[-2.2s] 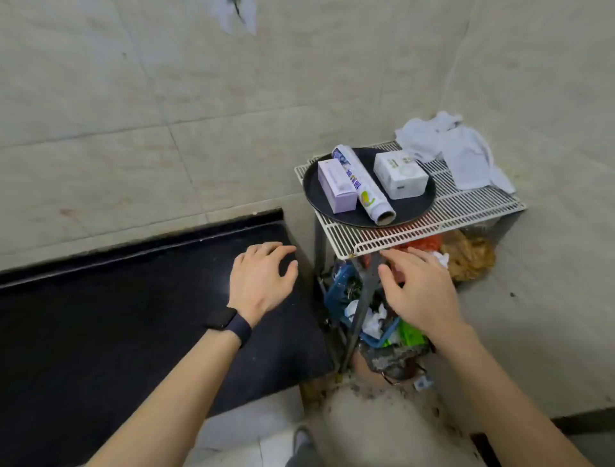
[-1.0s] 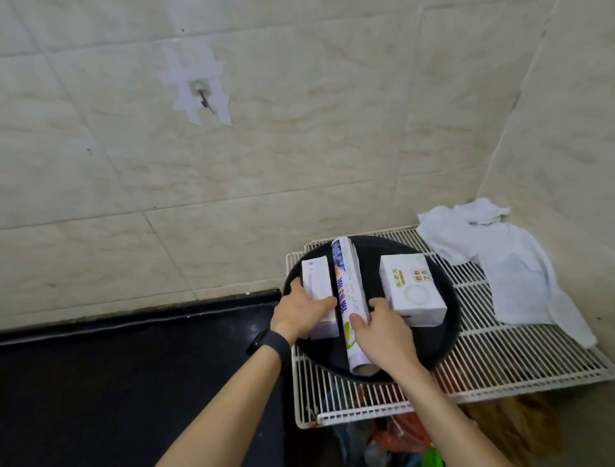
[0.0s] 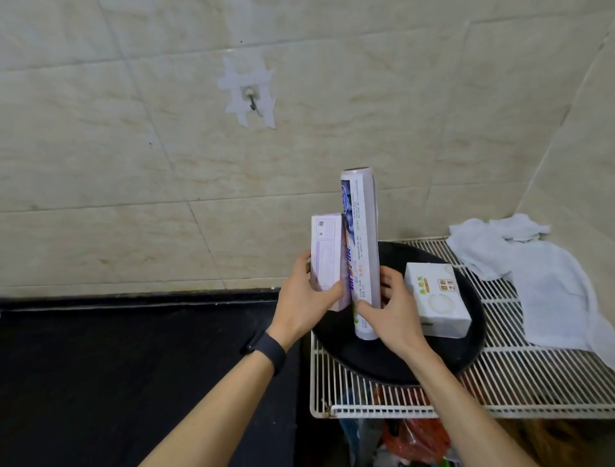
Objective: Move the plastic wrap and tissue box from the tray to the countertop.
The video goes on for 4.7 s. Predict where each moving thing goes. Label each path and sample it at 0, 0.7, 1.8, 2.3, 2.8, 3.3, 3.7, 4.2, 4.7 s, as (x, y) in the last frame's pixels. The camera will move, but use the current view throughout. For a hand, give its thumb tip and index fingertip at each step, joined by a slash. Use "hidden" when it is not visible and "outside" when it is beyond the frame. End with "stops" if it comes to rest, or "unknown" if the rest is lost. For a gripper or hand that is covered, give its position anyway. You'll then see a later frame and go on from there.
small lavender carton: (329, 260) (290, 265) (89, 398) (119, 392) (132, 395) stops
printed plastic wrap package: (361, 252) (329, 242) (126, 391) (141, 391) (155, 390) stops
white rectangular tissue pack: (437, 299) (437, 299) (437, 299) (437, 299) (437, 299) (437, 299) (437, 299) (433, 296) (412, 291)
left hand: (344, 282)/(319, 249) (307, 289)/(284, 254) (88, 412)/(84, 400) (119, 407)/(114, 391) (131, 409)/(128, 395) (168, 367)/(174, 342) (331, 317)/(332, 282) (381, 343)/(376, 310) (342, 334)/(342, 305)
right hand: (356, 303)/(374, 269) (325, 304)/(332, 263) (110, 427)/(130, 416) (131, 429)/(150, 413) (155, 429)/(163, 418) (200, 377)/(209, 358) (375, 325)/(382, 303) (407, 324)/(454, 297) (396, 321)/(436, 292)

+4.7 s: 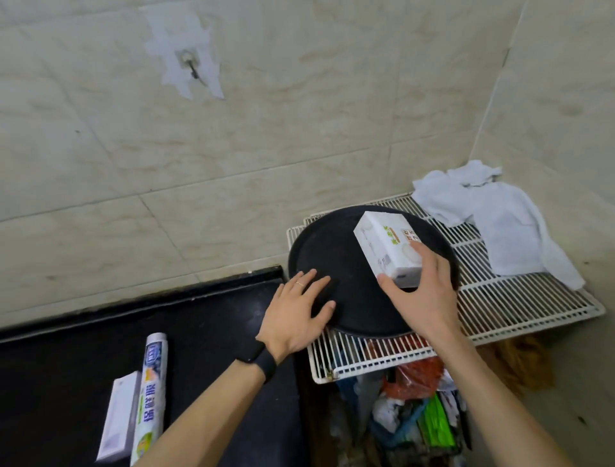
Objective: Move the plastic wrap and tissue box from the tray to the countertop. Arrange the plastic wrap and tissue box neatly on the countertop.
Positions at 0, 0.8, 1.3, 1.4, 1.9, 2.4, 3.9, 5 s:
small lavender carton: (120, 417) (120, 417) (120, 417) (120, 417) (73, 448) outside outside outside
printed plastic wrap package: (151, 400) (151, 400) (151, 400) (151, 400) (145, 398) (152, 396) outside outside
white rectangular tissue pack: (390, 247) (215, 394) (208, 386) stops
left hand: (331, 300)/(326, 273) (117, 438)/(107, 415) (135, 423)/(122, 391) (134, 423)/(122, 391) outside/(60, 437) outside outside outside
right hand: (381, 277)/(414, 244) (188, 433)/(214, 382) (180, 429)/(200, 382) (174, 430)/(200, 382) (112, 432)/(162, 388) (121, 449)/(161, 412) outside outside

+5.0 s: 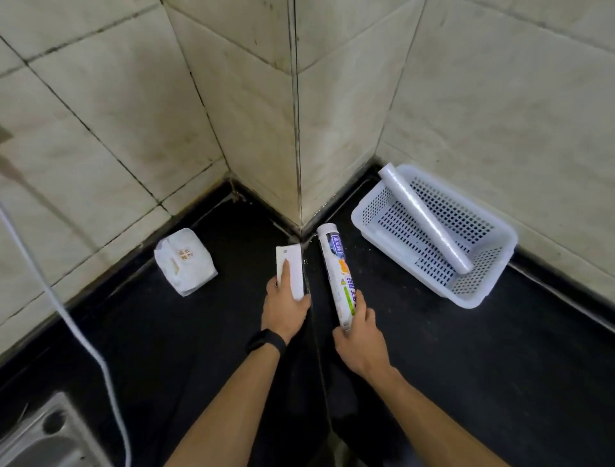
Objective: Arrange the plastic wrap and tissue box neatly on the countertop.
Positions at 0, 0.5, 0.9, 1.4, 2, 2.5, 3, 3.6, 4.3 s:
printed plastic wrap package: (339, 276) (337, 278) (346, 293) stops
white rectangular tissue pack: outside outside outside outside outside outside outside (306, 415) (236, 320)
left hand: (309, 295)/(283, 261) (315, 293)/(290, 259) (363, 324)/(345, 291) outside outside outside outside (252, 425)/(235, 392) (229, 390)/(213, 360)
right hand: (336, 329)/(360, 292) (332, 329)/(360, 293) (427, 369)/(451, 337) outside outside outside outside (317, 456)/(329, 388) (241, 356)/(249, 312)

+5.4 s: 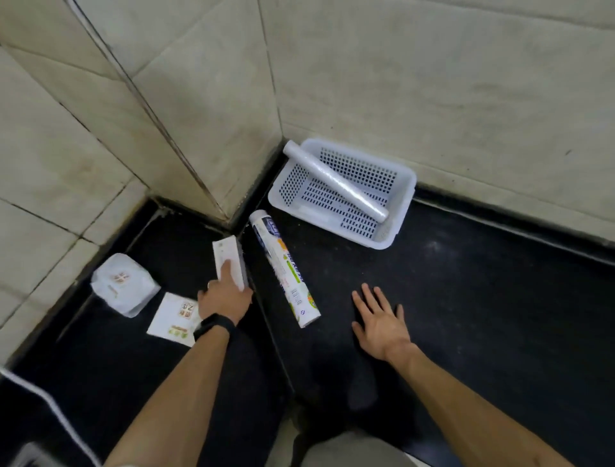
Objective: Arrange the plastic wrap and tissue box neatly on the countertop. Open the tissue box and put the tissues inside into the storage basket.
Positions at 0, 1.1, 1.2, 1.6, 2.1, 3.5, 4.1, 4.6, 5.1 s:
small lavender carton: (229, 263) (443, 209) (455, 215) (513, 225) (508, 246) (473, 232) (425, 233) (395, 226) (392, 230)
bundle of clear bags with blue stripe: hidden hidden hidden hidden hidden (519, 243) (513, 250) (500, 247) (493, 246)
left hand: (249, 284)/(224, 261) (468, 243)/(461, 178) (462, 247)/(476, 186) (515, 269)/(556, 184) (516, 301)/(586, 268) (519, 280)/(514, 187) (487, 272)/(514, 204) (454, 264)/(487, 197) (457, 267)/(493, 201)
right hand: (355, 321)/(357, 291) (493, 221)/(497, 160) (529, 227)/(535, 169) outside outside/(594, 235) (550, 283)/(590, 216) (503, 260)/(507, 227) (518, 255)/(533, 252) (497, 264)/(507, 229)

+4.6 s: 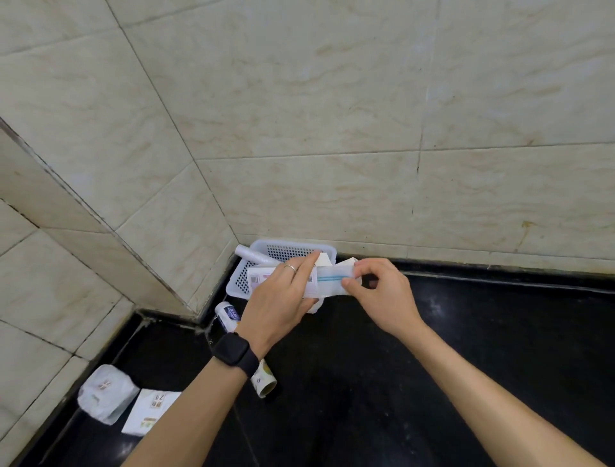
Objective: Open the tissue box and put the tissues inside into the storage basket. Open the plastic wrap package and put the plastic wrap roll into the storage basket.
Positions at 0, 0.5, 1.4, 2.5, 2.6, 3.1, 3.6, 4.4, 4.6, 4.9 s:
small lavender carton: (283, 282) (284, 286) (332, 381) (334, 387) stops
printed plastic wrap package: (245, 347) (245, 347) (245, 347) (245, 347) (245, 347) (240, 343) (244, 349) (242, 316) (269, 297) (293, 298)
bundle of clear bags with blue stripe: (334, 278) (335, 279) (425, 336) (263, 293) (265, 288) (285, 293) (288, 296) (295, 296) stops
left hand: (313, 296)/(312, 251) (317, 298)/(318, 252) (365, 390)/(360, 342) (245, 289)/(242, 272) (247, 283)/(244, 268) (245, 323)/(223, 326) (252, 336)/(231, 340) (247, 314)/(240, 302) (272, 294)/(264, 281) (278, 269)/(270, 265)
right hand: (344, 280)/(351, 276) (338, 290)/(336, 267) (456, 354)/(456, 340) (272, 295)/(269, 286) (274, 289)/(272, 287) (293, 289)/(291, 288) (301, 290)/(303, 290) (284, 296)/(285, 295) (295, 327)/(297, 321) (331, 346)/(337, 330)

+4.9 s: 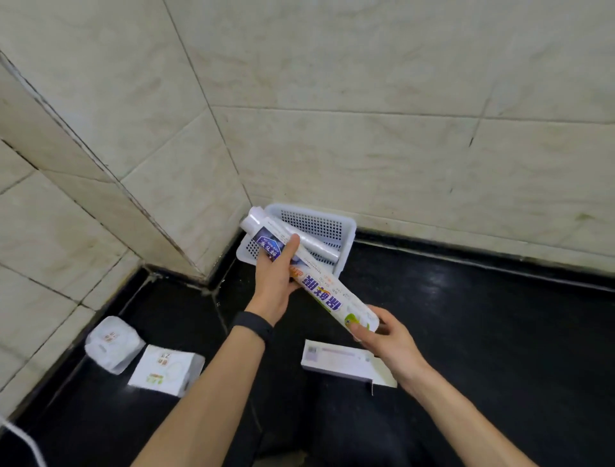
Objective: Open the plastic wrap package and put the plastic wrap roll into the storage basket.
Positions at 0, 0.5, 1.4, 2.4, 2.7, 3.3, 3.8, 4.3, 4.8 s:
printed plastic wrap package: (312, 274) (330, 289) (269, 310) (277, 332) stops
thick white plastic wrap roll: hidden hidden (349, 301) (381, 308) (329, 289) (271, 236) (285, 225) (293, 231) (288, 228)
left hand: (300, 242)/(290, 235) (331, 261)/(315, 252) (309, 315)/(311, 284) (318, 320)/(298, 282) (273, 267)/(274, 263) (231, 217)/(226, 214) (249, 209)/(251, 208) (261, 210)/(255, 205) (266, 247)/(251, 231)
right hand: (350, 329)/(357, 312) (378, 339)/(374, 330) (382, 290)/(381, 292) (456, 314)/(443, 320) (396, 292)/(385, 299) (323, 255)/(350, 242) (326, 264)/(350, 238) stops

